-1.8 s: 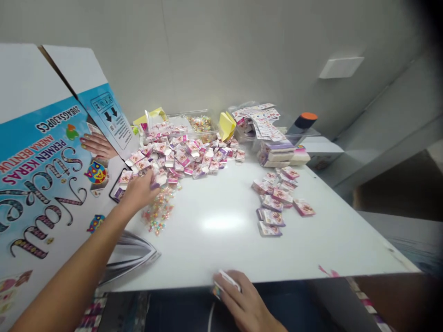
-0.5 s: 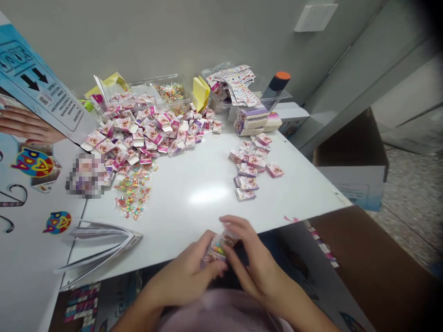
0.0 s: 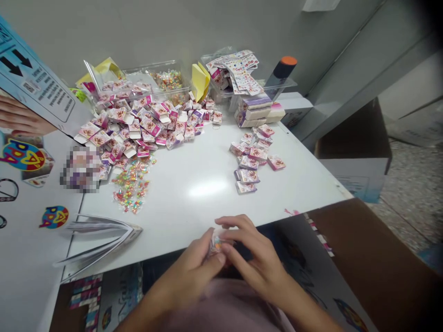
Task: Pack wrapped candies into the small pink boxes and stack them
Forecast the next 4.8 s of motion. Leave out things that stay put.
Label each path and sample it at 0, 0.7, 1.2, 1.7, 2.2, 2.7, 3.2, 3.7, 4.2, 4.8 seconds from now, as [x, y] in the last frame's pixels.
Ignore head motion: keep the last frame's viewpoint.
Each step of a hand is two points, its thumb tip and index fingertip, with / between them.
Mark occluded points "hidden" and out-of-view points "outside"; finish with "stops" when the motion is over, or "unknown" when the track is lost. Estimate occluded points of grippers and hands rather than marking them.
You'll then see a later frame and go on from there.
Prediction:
small purple and white box: [215, 247] [214, 241] [210, 244] [206, 238] [203, 246] [206, 244] [209, 240] [200, 243] [198, 244] [204, 256]
left hand: [225, 253]/[229, 240] [222, 254]/[224, 230] [221, 241]/[216, 246] [206, 232]/[213, 249] [185, 215]/[210, 222] [186, 218]/[213, 232] [216, 241]/[212, 228] [207, 242]/[201, 230] [204, 244]/[201, 231] [213, 268]/[207, 238]
right hand: [231, 247]/[221, 243] [225, 252]/[213, 228] [214, 244]/[206, 252] [217, 244]/[205, 236] [211, 246]/[200, 243] [208, 249]/[204, 252] [223, 229]/[225, 237] [212, 233]/[217, 238] [216, 253]/[210, 252] [212, 237]/[222, 255]

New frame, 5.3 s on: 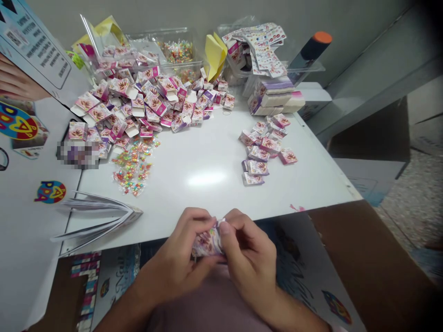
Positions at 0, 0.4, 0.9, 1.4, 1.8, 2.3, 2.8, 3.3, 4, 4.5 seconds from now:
small purple and white box: [208, 242] [209, 243] [205, 242] [205, 243] [206, 221] [278, 167] stops
nail sticker sheet: hidden hidden hidden hidden hidden hidden hidden [171, 223] [185, 228] [165, 226]
left hand: [214, 255]/[217, 227] [218, 257]/[219, 229] [213, 254]/[214, 221] [217, 247]/[220, 230] [210, 227]/[206, 204] [190, 221]/[191, 210] [137, 260]/[141, 254] [158, 235]/[146, 218] [176, 220]/[178, 237] [161, 214]/[163, 212]
right hand: [224, 225]/[228, 246] [224, 227]/[226, 247] [215, 237]/[221, 250] [209, 242]/[224, 256] [215, 213]/[228, 226] [265, 174]/[260, 182] [132, 230]/[132, 215] [182, 213]/[176, 213] [186, 228]/[178, 234] [168, 221]/[160, 229]

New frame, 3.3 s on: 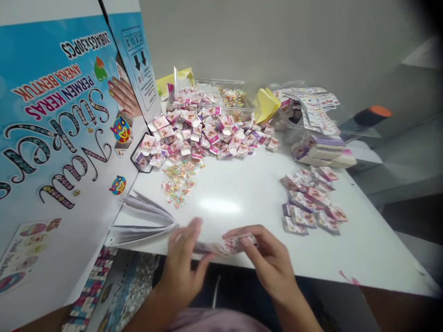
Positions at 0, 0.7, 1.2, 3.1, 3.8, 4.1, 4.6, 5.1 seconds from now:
nail sticker sheet: [227, 245] [239, 255] [220, 246] [249, 196] [259, 225] [266, 232] [269, 238] [263, 239]
small pink and white box: hidden hidden hidden hidden [249, 240] [243, 234] [266, 255] [256, 250]
wrapped colorful candy: hidden hidden hidden [241, 214] [268, 240] [285, 257] hidden hidden
left hand: [205, 253]/[205, 232] [238, 244]/[232, 262] [214, 232]/[214, 231] unknown
right hand: [240, 239]/[235, 237] [238, 256]/[225, 258] [228, 242]/[217, 248] [241, 200]/[239, 190] [277, 258]/[267, 254] [291, 247]/[279, 237] [273, 231]/[272, 222] [268, 235]/[265, 235]

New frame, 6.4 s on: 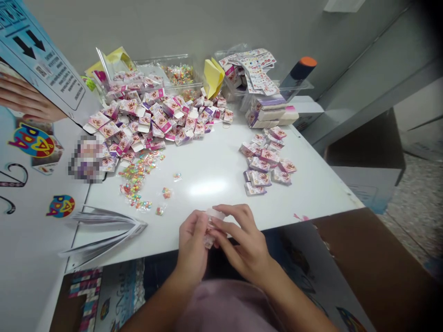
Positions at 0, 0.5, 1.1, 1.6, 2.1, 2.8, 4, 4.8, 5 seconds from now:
small pink and white box: [210, 230] [212, 223] [198, 224] [199, 227] [210, 225] [210, 228] hidden [260, 169] [260, 169]
left hand: [206, 213]/[210, 227] [205, 217]/[211, 221] [198, 222]/[203, 221] [200, 232]/[209, 222] [199, 215]/[217, 231] [212, 224]/[218, 225] [211, 216]/[216, 220] [159, 255]/[171, 260] [130, 260]/[137, 238]
right hand: [219, 231]/[211, 225] [219, 231]/[212, 215] [207, 221]/[196, 227] [207, 224]/[196, 235] [213, 224]/[206, 231] [213, 232]/[210, 229] [212, 245]/[207, 243] [166, 237]/[159, 221] [145, 229]/[141, 227]

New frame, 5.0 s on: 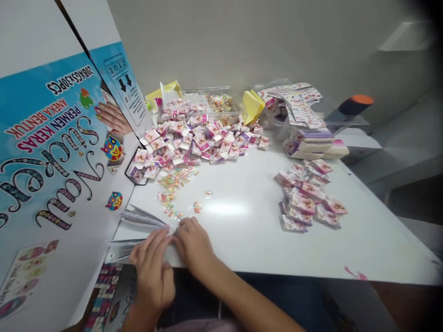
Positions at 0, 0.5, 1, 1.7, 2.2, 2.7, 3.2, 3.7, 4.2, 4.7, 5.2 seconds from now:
nail sticker sheet: hidden hidden [235, 254] [250, 254] [224, 260] [219, 257] [220, 192] [217, 217] [254, 269] [282, 248] [282, 242]
wrapped colorful candy: [208, 194] [208, 194] [208, 194] [208, 194] [208, 194] [208, 194] [208, 194] [222, 206] [241, 224] [272, 252] [271, 247]
small pink and white box: hidden hidden hidden hidden hidden hidden hidden hidden hidden [228, 237] [254, 257]
left hand: [166, 262]/[176, 242] [168, 259]/[170, 239] [225, 271]/[218, 244] [251, 246]/[251, 253] [211, 254]/[215, 274] [207, 252]/[209, 256] [188, 216]/[182, 209] [169, 159]/[166, 153] unknown
right hand: [178, 236]/[174, 233] [176, 235]/[175, 236] [252, 256]/[247, 249] [252, 256]/[236, 246] [229, 255]/[216, 250] [227, 268]/[213, 250] [219, 206]/[210, 196] [215, 242]/[213, 217] [265, 276]/[243, 266] [276, 248]/[271, 235] [275, 245]/[281, 232]

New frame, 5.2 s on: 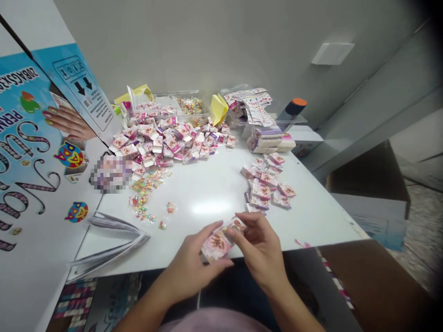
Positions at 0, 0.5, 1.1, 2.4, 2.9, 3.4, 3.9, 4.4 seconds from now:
small pink and white box: [216, 245] [211, 242] [218, 242] [207, 252] [205, 250] [208, 256] [258, 185] [258, 185]
left hand: [228, 258]/[226, 228] [229, 250]/[220, 246] [213, 235]/[229, 252] [192, 225]/[215, 234] [193, 221]/[215, 236] [195, 222]/[217, 236] [203, 231]/[206, 239] [143, 258]/[141, 249]
right hand: [229, 230]/[235, 218] [221, 248]/[212, 231] [225, 245]/[214, 246] [211, 246]/[204, 244] [207, 246]/[205, 248] [211, 249]/[205, 244] [261, 211]/[263, 212] [144, 250]/[145, 229]

